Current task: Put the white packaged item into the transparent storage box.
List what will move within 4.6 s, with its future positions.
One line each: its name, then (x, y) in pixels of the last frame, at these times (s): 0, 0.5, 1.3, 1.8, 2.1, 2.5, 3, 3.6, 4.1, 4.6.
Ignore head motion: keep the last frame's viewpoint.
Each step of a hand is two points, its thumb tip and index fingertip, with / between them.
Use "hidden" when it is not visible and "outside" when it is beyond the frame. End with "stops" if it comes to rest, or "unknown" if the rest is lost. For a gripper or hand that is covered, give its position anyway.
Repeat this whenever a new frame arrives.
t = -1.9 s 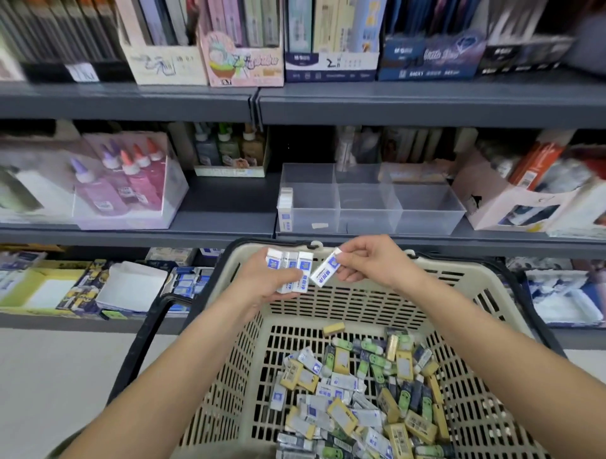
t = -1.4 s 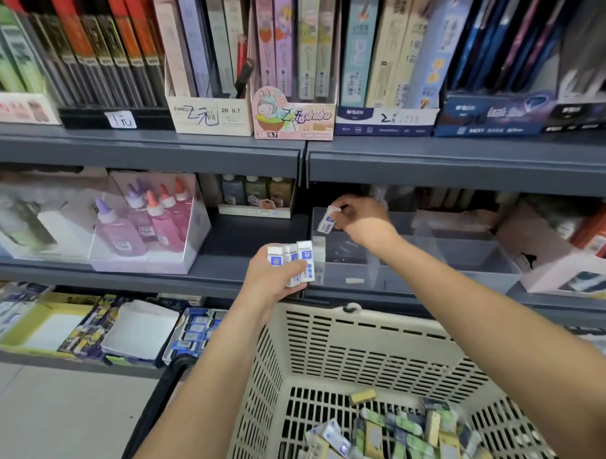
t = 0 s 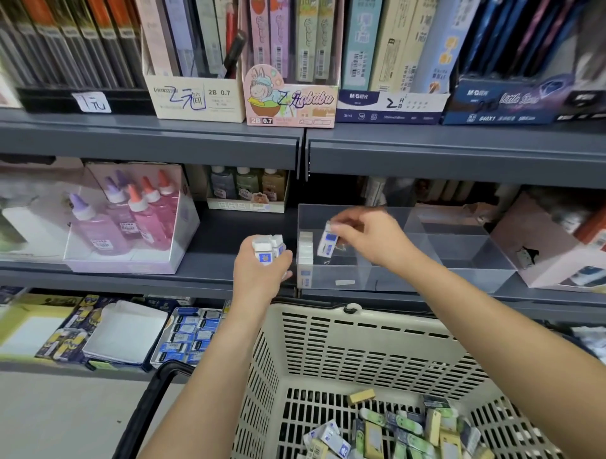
white eraser with blue label: (328, 240) (323, 271) stops
white eraser with blue label: hidden hidden (334, 279) (331, 246) (326, 253) (328, 252) (329, 250) hidden hidden hidden
white eraser with blue label: hidden hidden hidden (299, 272) (297, 264) (307, 265) (337, 234) (328, 246) hidden hidden
white eraser with blue label: hidden hidden hidden hidden hidden (289, 257) (283, 252) (299, 251) (336, 231) (328, 237)
white eraser with blue label: (264, 254) (286, 260) (306, 274) (275, 267) (271, 264) (281, 267) (275, 260) (280, 262) (277, 255) (287, 258)
left hand: (292, 253)/(278, 240) (302, 265)/(297, 247) (335, 267)/(334, 263) (301, 261)/(298, 255) (299, 256)/(291, 247) (308, 263)/(305, 249) (301, 257)/(299, 254) (306, 264)/(305, 253) (291, 249)/(288, 257) (292, 252)/(298, 244)
right hand: (328, 229)/(325, 231) (329, 266)/(321, 257) (334, 260)/(329, 258) (334, 239)/(335, 238) (331, 245)/(327, 247) (315, 240)/(309, 246) (339, 222)/(337, 221) (323, 234)/(316, 234) (344, 218)/(342, 212) (331, 230)/(324, 231)

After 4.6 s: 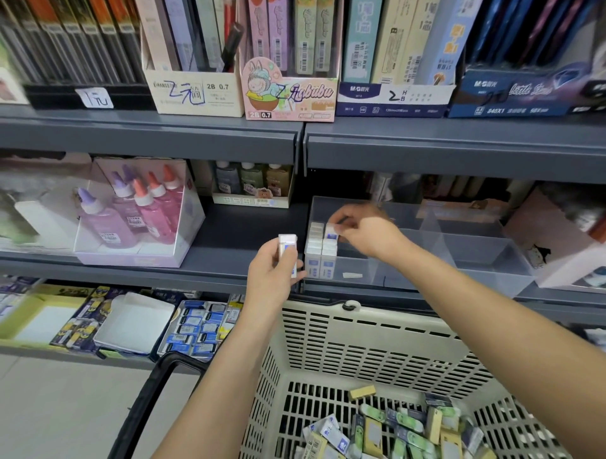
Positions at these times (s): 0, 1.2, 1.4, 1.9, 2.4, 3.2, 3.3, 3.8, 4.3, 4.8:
white eraser with blue label: (288, 254) (340, 214) (336, 227) (331, 233) (331, 233) hidden hidden hidden hidden hidden
white eraser with blue label: hidden hidden hidden hidden (339, 446) (331, 433) (332, 439) (357, 415) (379, 414) (368, 411)
white eraser with blue label: hidden hidden hidden hidden hidden hidden hidden (328, 401) (342, 381) (354, 394)
left hand: (293, 248)/(299, 240) (303, 258)/(301, 240) (310, 263)/(308, 244) (311, 266)/(309, 246) (357, 350)/(362, 347) (320, 435)/(313, 429) (322, 442)/(315, 429) (335, 407)/(330, 399) (349, 383)/(346, 372) (377, 406)/(371, 391)
right hand: (334, 226)/(327, 227) (347, 204)/(343, 205) (341, 217)/(336, 219) (347, 227)/(339, 220) (393, 396)/(385, 397) (334, 442)/(341, 435) (333, 448)/(340, 438) (361, 416)/(359, 407) (384, 397)/(380, 390) (378, 394)/(376, 390)

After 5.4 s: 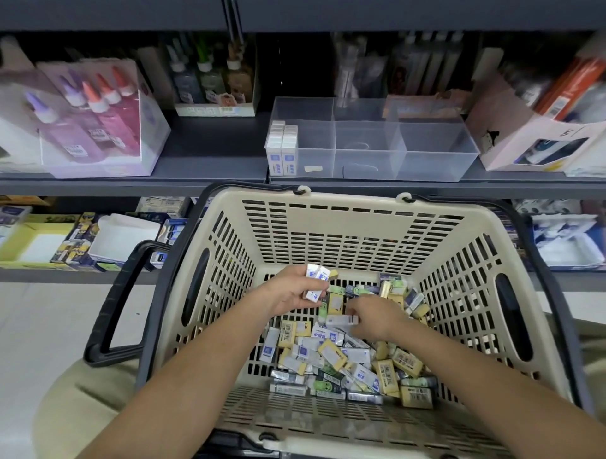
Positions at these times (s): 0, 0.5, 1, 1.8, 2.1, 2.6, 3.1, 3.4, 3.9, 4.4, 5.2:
white eraser with blue label: (341, 320) (332, 235) (313, 106) (285, 121) hidden hidden hidden hidden hidden hidden hidden
white eraser with blue label: (319, 284) (314, 230) (247, 136) (254, 143) (269, 159) (281, 154) (294, 156) (308, 121) (302, 160) stops
white eraser with blue label: (312, 276) (304, 223) (236, 136) (243, 143) (258, 153) (265, 154) (263, 153) (256, 155) (271, 146) (280, 144) (302, 144)
left hand: (328, 286)/(328, 275) (326, 227)/(324, 223) (257, 137)/(248, 131) (260, 141)/(254, 136) (278, 151)/(279, 148) (278, 151)/(289, 148) (287, 160)/(284, 153) (258, 150)/(266, 144) (270, 154)/(270, 140) (286, 153)/(283, 137) (278, 165)/(272, 140)
right hand: (351, 321)/(348, 316) (345, 230)/(339, 231) (322, 104)/(321, 103) (305, 124)/(295, 126) (278, 122)/(277, 134) (287, 140)/(288, 141) (300, 144)/(298, 145) (312, 116)/(310, 114) (307, 140)/(300, 148) (283, 128)/(281, 131) (311, 137)/(303, 141)

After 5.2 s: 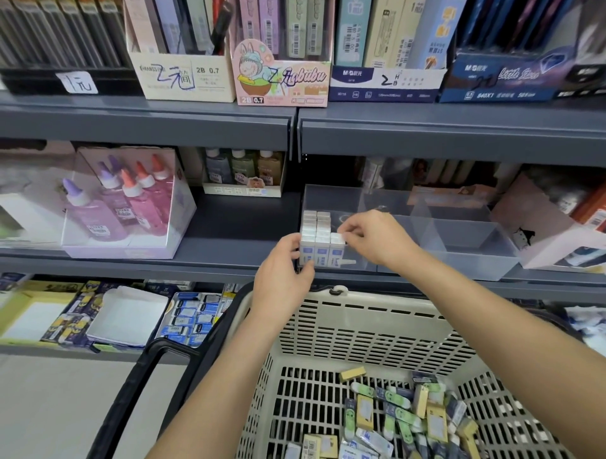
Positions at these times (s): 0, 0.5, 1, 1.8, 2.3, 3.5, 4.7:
white eraser with blue label: hidden hidden hidden outside outside (376, 352) (335, 234)
white eraser with blue label: hidden hidden hidden hidden hidden (343, 347) (316, 260)
white eraser with blue label: hidden hidden outside outside (321, 394) (333, 348) (299, 259)
left hand: (312, 259)/(307, 233) (305, 271)/(309, 257) (289, 432)/(286, 426) (306, 457)/(303, 446) (321, 399)/(320, 385) (360, 356)/(356, 346) (322, 262)/(327, 250)
right hand: (346, 231)/(337, 233) (360, 239)/(352, 219) (366, 435)/(360, 425) outside/(339, 447) outside (381, 353)/(378, 349) (340, 226)/(332, 224)

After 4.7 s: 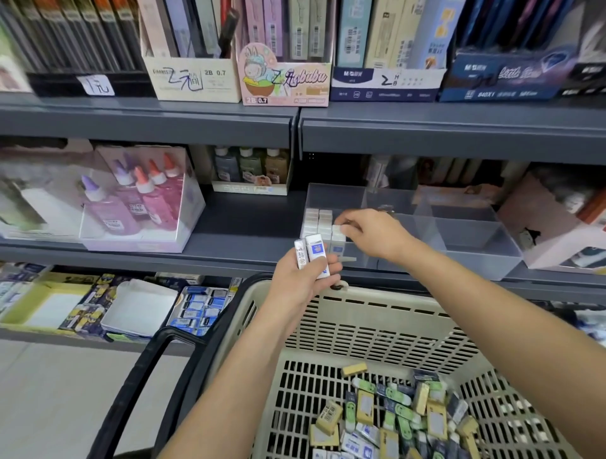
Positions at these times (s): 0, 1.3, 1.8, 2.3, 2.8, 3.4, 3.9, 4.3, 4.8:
white eraser with blue label: (317, 256) (338, 225) hidden hidden hidden hidden hidden hidden hidden
white eraser with blue label: (301, 254) (307, 249) (322, 249) (345, 215) (338, 221) (340, 219) (340, 219) hidden hidden
left hand: (324, 257)/(328, 246) (306, 259)/(309, 239) (326, 255)/(329, 239) (308, 253)/(310, 237) (307, 254)/(302, 229) (358, 312)/(365, 313) (347, 428)/(346, 417) (354, 451)/(361, 422) (351, 458)/(349, 435)
right hand: (342, 223)/(335, 221) (347, 213)/(338, 218) (325, 231)/(327, 240) (357, 201)/(355, 201) (347, 215)/(340, 220) (379, 296)/(366, 289) (364, 452)/(370, 428) (380, 448)/(377, 424) (372, 454)/(376, 437)

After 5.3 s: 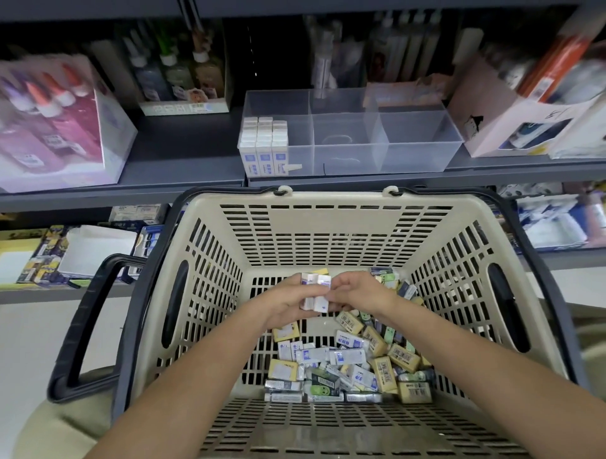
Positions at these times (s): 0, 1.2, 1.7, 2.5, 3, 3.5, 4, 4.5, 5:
white eraser with blue label: (348, 357) (339, 346) (337, 264) (326, 173) (296, 104) (280, 105) (278, 112) (277, 118) (268, 109)
white eraser with blue label: hidden hidden (329, 267) (285, 199) (251, 176) (249, 174) (248, 174) (247, 173) (260, 167)
bunch of white erasers: (316, 292) (305, 302) (315, 277) (266, 211) (236, 190) stops
left hand: (331, 295)/(329, 286) (325, 306)/(317, 293) (335, 269)/(337, 267) (291, 196)/(284, 189) (254, 170)/(246, 160) (251, 168)/(244, 159) (251, 167)/(244, 159) (250, 167)/(241, 159) (252, 159)/(259, 159)
right hand: (323, 298)/(324, 298) (340, 353)/(349, 346) (325, 278)/(322, 264) (328, 201)/(320, 189) (308, 104)/(311, 100) (286, 95)/(281, 94) (287, 105)/(280, 109) (292, 112)/(282, 120) (258, 148)/(252, 151)

